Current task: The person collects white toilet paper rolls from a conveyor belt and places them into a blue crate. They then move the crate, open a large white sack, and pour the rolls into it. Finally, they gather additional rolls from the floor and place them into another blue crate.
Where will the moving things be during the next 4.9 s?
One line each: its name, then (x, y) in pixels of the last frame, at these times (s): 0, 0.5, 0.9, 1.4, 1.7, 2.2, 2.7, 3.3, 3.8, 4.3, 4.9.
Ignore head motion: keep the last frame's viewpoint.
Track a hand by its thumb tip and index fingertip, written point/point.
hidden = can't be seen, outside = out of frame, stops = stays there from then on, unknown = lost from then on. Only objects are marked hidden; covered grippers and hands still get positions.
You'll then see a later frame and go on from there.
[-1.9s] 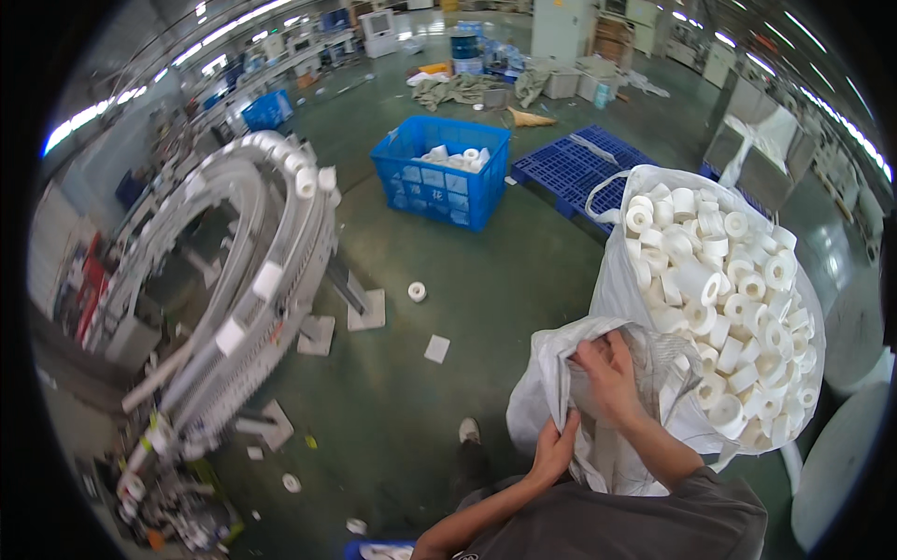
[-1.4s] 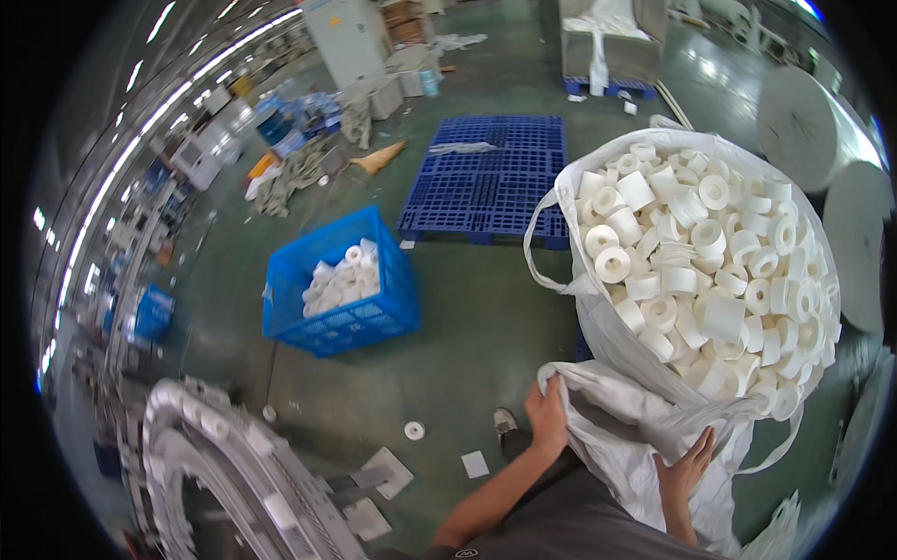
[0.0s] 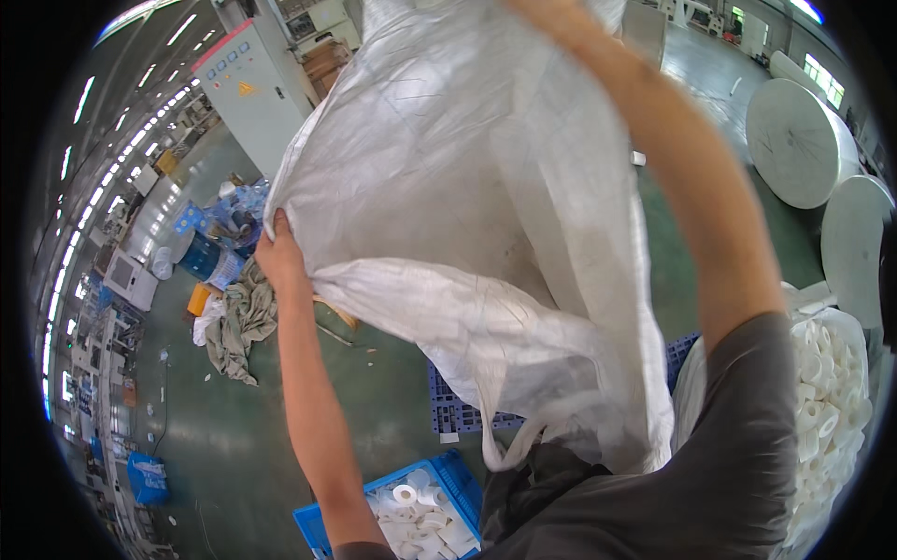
large white woven sack: (476, 238) (495, 305) (516, 334) (530, 317) (515, 303) (521, 264) (508, 313) (513, 324) (528, 278) (531, 337) (533, 348)
left hand: (278, 213)/(281, 214) (460, 318)/(444, 294) (476, 362)/(461, 359) (521, 325)/(527, 340) (519, 332)/(525, 337) (454, 358)/(453, 351) (387, 346)/(384, 350) (365, 404)/(355, 405) (438, 392)/(428, 388) (367, 415)/(365, 416) (493, 330)/(491, 304)
right hand: outside (546, 369)/(575, 326) (545, 356)/(554, 349) (605, 247)/(601, 249) (609, 270)/(611, 265) (607, 105)/(616, 100) (551, 359)/(541, 341) (613, 301)/(608, 297) (645, 201)/(634, 181) (580, 385)/(565, 374) (560, 378)/(554, 357)

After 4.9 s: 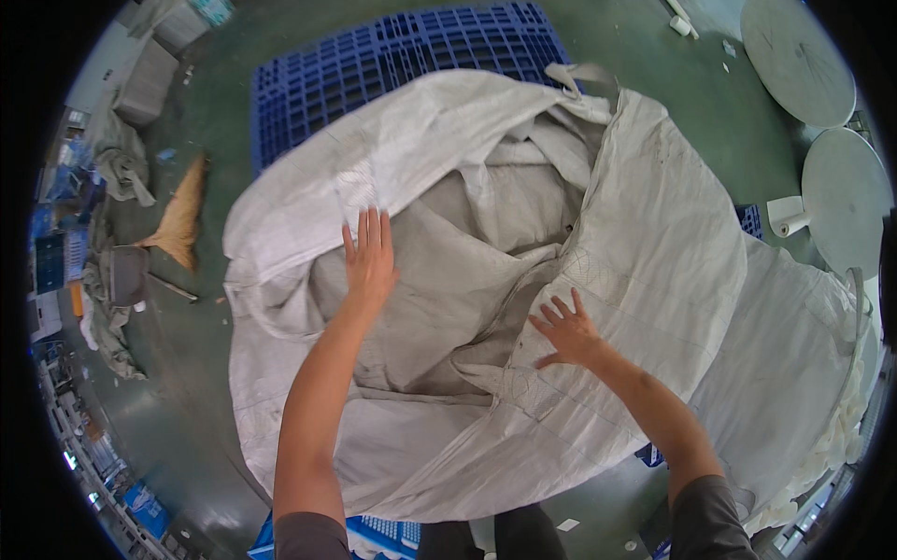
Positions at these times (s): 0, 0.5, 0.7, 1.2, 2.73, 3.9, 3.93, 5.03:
large white woven sack: (484, 294) (492, 289) (492, 283) (451, 166) (453, 434) stops
left hand: (395, 269)/(384, 213) (324, 191)/(335, 148) (280, 166)/(265, 133) unknown
right hand: (541, 359)/(529, 319) (618, 446)/(624, 430) (683, 532)/(690, 512) (745, 436)/(761, 420) (496, 476)/(480, 475) outside outside (678, 554)/(676, 555)

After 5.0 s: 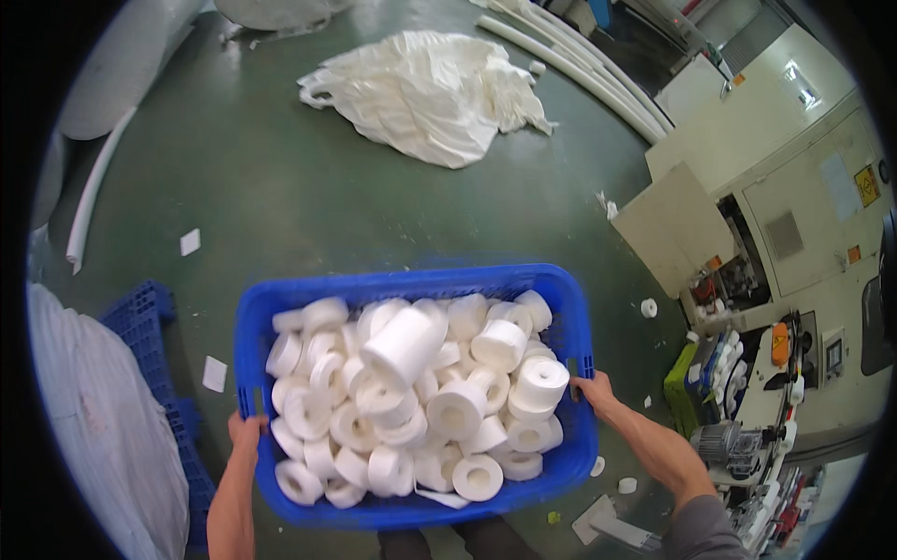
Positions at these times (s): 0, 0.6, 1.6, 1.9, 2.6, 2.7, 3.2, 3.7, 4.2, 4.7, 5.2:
right hand: (569, 382)/(572, 386) outside unknown

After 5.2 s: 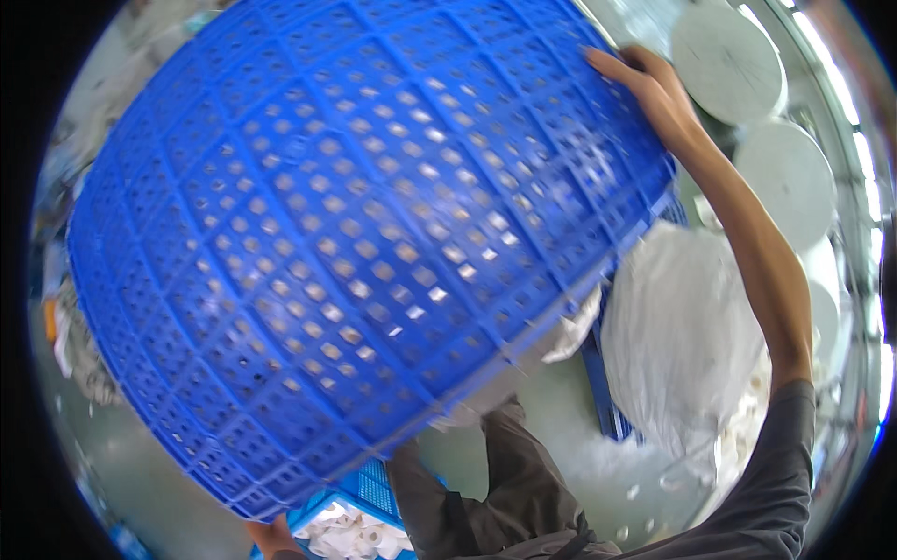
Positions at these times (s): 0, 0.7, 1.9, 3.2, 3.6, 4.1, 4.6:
blue crate with gray tape: (364, 238) outside (741, 533) (689, 536) (680, 542) (681, 545) (679, 551)
blue crate with green trim: hidden hidden outside outside outside outside (628, 557)
left hand: (269, 487)/(253, 472) outside (792, 492)/(790, 490) (703, 536)/(704, 534) (694, 540)/(694, 539) (697, 540)/(695, 541) (690, 547)/(690, 546)
right hand: (603, 66)/(619, 76) (388, 540)/(332, 469) (692, 559)/(685, 557) outside outside outside (662, 531)/(658, 532)

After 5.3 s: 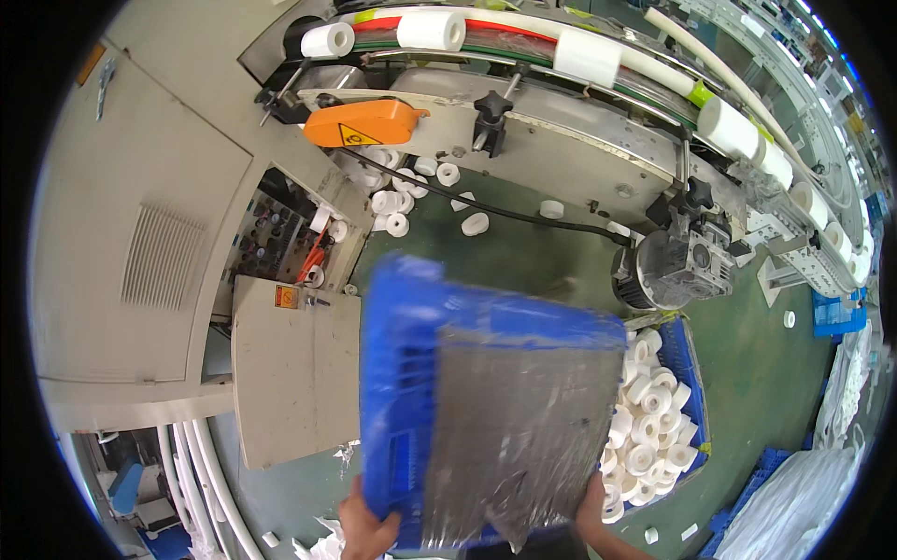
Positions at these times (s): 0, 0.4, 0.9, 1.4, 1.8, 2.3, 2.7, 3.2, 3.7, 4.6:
blue crate with gray tape: (491, 413) (475, 307) (433, 300) (421, 305) (466, 282) (526, 190) (499, 144) (490, 157) (501, 170) (480, 126)
left hand: (395, 506)/(388, 482) (429, 407)/(436, 381) (378, 409)/(389, 398) (344, 384)/(345, 378) (387, 330)/(401, 331) (470, 240)/(465, 223) (478, 195)/(468, 183) (515, 223)/(507, 211) (481, 228)/(471, 216) (414, 417)/(411, 415)
right hand: (591, 474)/(583, 461) (537, 430)/(509, 431) (526, 413)/(509, 408) (483, 436)/(502, 432) (511, 383)/(530, 383) (616, 234)/(625, 223) (527, 164)/(538, 173) (522, 204)/(532, 201) (494, 211)/(505, 215) (421, 119)/(432, 115)

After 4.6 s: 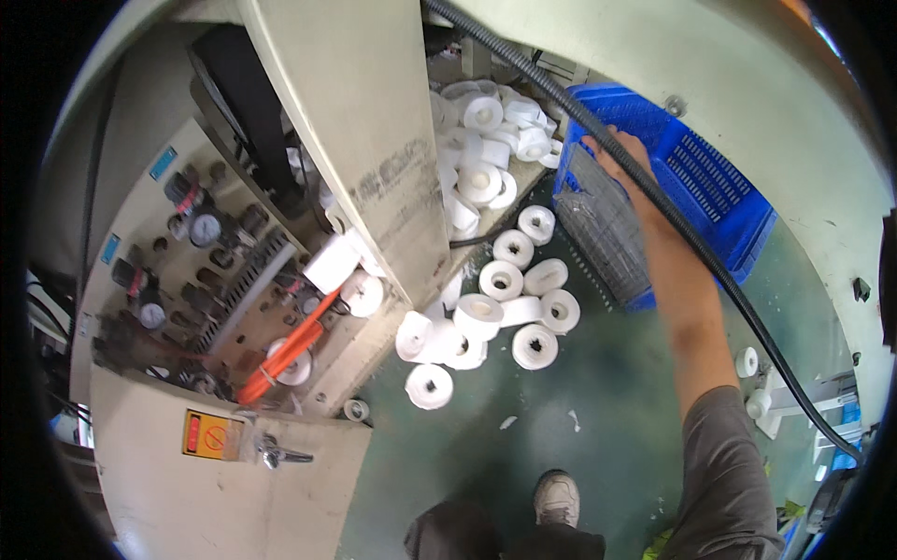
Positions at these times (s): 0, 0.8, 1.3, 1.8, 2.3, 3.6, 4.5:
blue crate with gray tape: (659, 196) (685, 266) (709, 285) (628, 207) stops
left hand: outside (360, 546)/(357, 540) (363, 522)/(360, 513) (439, 364)/(434, 347) (496, 210)/(491, 177) (538, 258)/(536, 230) (541, 304)/(540, 287)
right hand: (597, 139)/(611, 142) (633, 330)/(658, 296) (683, 337)/(706, 307) (459, 159)/(462, 170) (435, 144)/(439, 135) (492, 187)/(484, 174) (434, 194)/(422, 182)

